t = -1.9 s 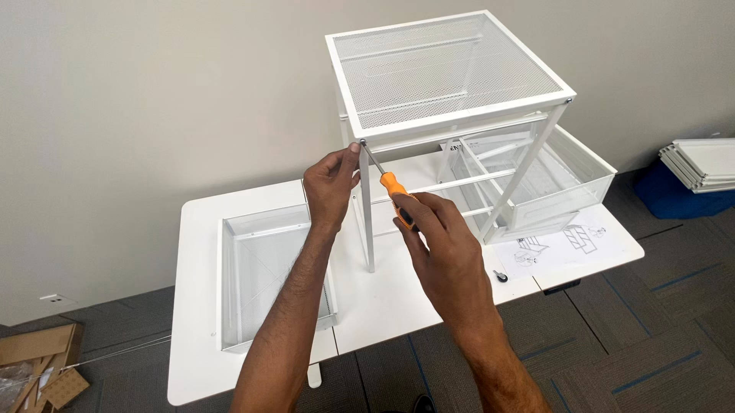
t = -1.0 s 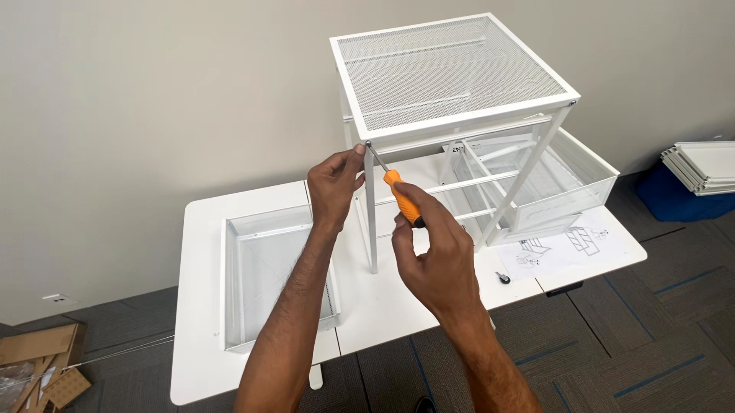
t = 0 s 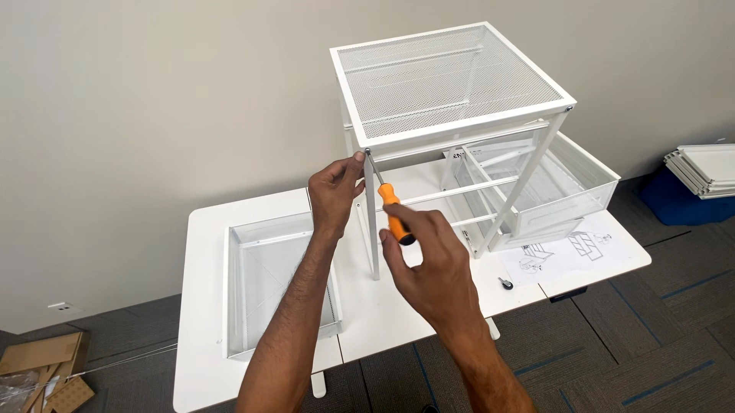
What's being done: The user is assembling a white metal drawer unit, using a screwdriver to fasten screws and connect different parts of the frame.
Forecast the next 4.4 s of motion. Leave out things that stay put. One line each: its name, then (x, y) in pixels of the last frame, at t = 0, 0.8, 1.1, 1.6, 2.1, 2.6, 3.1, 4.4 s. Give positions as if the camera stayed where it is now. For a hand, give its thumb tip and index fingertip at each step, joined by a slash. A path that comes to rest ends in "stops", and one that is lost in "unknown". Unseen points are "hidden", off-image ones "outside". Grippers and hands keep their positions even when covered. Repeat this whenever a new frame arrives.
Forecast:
right hand: (385, 231)/(387, 209) (397, 218)/(400, 204) (405, 226)/(408, 192) (391, 215)/(404, 205) (390, 240)/(386, 209) (382, 222)/(402, 205) (392, 229)/(391, 197) (384, 227)/(407, 202)

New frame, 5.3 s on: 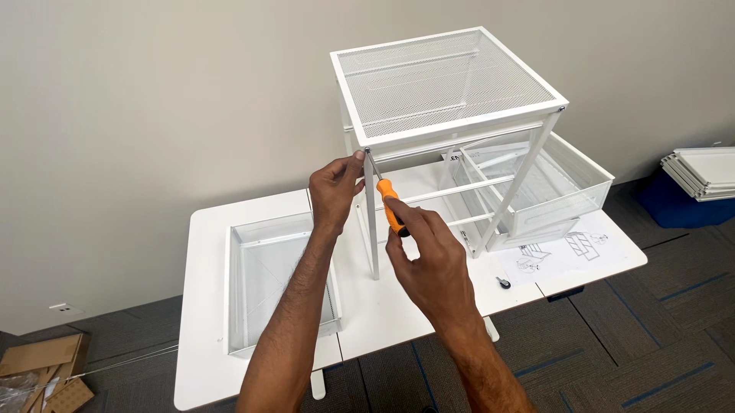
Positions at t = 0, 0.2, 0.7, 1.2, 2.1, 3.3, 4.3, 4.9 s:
orange-handled screwdriver: (387, 193) (385, 195) (393, 193) (390, 195) (390, 194) (508, 292) (518, 255) (522, 254)
left hand: (365, 152)/(365, 156) (364, 153)/(366, 156) (364, 153)/(366, 157) (366, 153)/(366, 157) (365, 153)/(366, 157) (493, 298)/(490, 289) (457, 279)/(453, 273) (390, 228)/(365, 201)
right hand: (393, 230)/(386, 200) (386, 229)/(392, 200) (387, 217)/(406, 187) (390, 226)/(398, 202) (387, 220)/(405, 201) (513, 305)/(513, 298) (526, 265)/(523, 254) (512, 205)/(532, 179)

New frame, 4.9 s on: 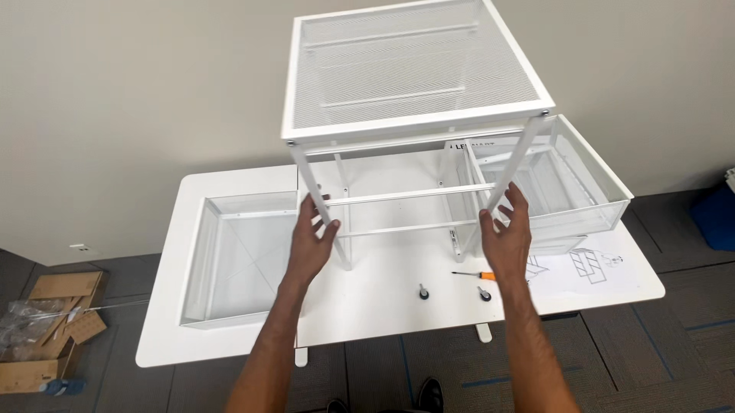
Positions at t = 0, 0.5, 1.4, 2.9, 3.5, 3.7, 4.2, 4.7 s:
white metal frame with mesh top: (411, 143) (410, 142) (387, 140) (387, 144) (407, 158) (404, 159) (406, 147) (402, 130)
left hand: (338, 223)/(315, 189) (324, 221)/(324, 206) (362, 243)/(357, 225) (305, 195)/(297, 183) (341, 245)/(336, 223) (347, 248)/(343, 227) (346, 245)/(345, 238) (344, 241)/(342, 229)
right hand: (482, 214)/(512, 186) (489, 198)/(502, 187) (483, 160)/(490, 134) (437, 237)/(436, 230) (460, 242)/(471, 220) (455, 251)/(464, 234) (463, 235)/(460, 235) (484, 221)/(480, 222)

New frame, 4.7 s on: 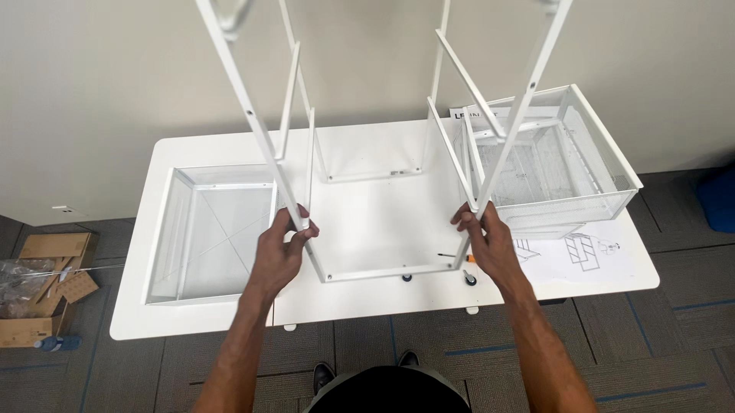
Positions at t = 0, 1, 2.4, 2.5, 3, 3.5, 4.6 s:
white metal frame with mesh top: (379, 103) (384, 162) (369, 167) (371, 166) (381, 171) stops
left hand: (308, 230)/(306, 217) (298, 198)/(302, 185) (296, 168)/(299, 163) (296, 178)/(293, 169) (275, 205)/(282, 198) (371, 304)/(380, 317) (491, 247)/(469, 225)
right hand: (464, 214)/(461, 213) (500, 179)/(474, 192) (462, 154)/(451, 177) (468, 181)/(465, 191) (518, 189)/(499, 193) (519, 277)/(510, 276) (656, 210)/(624, 210)

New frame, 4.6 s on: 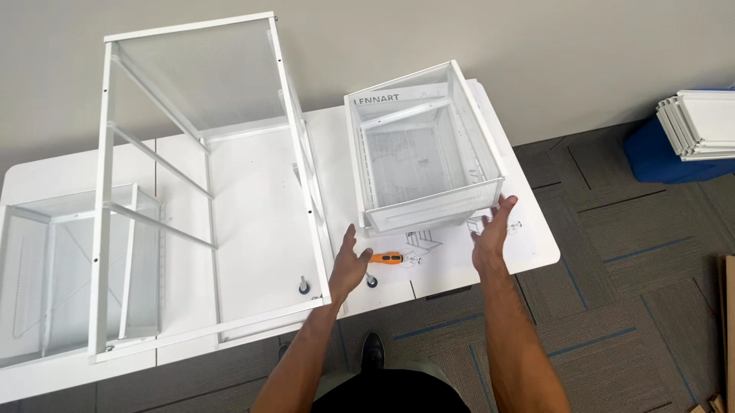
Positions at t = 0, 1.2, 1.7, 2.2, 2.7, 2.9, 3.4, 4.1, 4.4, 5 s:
single white mesh drawer: (75, 275) (75, 275) (75, 275) (75, 275) (75, 275) (75, 275) (75, 275) (16, 259) (3, 270) (20, 260)
left hand: (371, 251)/(353, 228) (391, 243)/(375, 216) (385, 244)/(362, 217) (376, 215)/(360, 198) (349, 277)/(347, 263) (304, 311)/(302, 302) outside outside outside outside
right hand: (517, 197)/(502, 195) (520, 179)/(494, 186) (522, 201)/(503, 201) (490, 204)/(498, 180) (443, 249)/(446, 239) (376, 277)/(372, 267) (181, 329)/(186, 327) (56, 317)/(82, 304) (111, 339)/(125, 326) (130, 330)/(131, 318)

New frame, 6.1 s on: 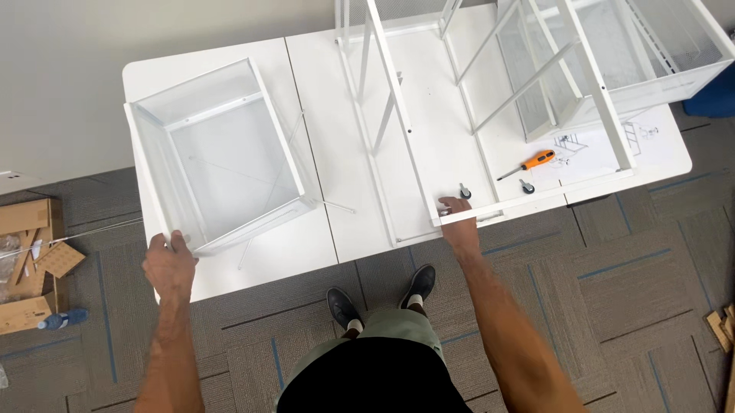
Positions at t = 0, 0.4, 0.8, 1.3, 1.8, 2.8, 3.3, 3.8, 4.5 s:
single white mesh drawer: (222, 158) (209, 155) (212, 152) (224, 138) (228, 147) stops
white X-shaped cross brace: (278, 186) (262, 184) (279, 194) (318, 259) (324, 301) (517, 81) (482, 21) (494, 19) (510, 15)
left hand: (177, 237)/(171, 240) (173, 237)/(167, 241) (167, 231)/(166, 234) (171, 210)/(174, 222) (140, 273)/(160, 270) (520, 120)/(514, 103) (467, 45)/(467, 38) (475, 42)/(469, 35) (432, 25)/outside
right hand: (441, 213)/(441, 202) (337, 222)/(332, 208) (333, 236)/(330, 224) (359, 288)/(358, 286) (388, 320)/(382, 314) (628, 151)/(625, 142) (563, 80)/(550, 70) (571, 66)/(558, 62) (685, 28)/(667, 20)

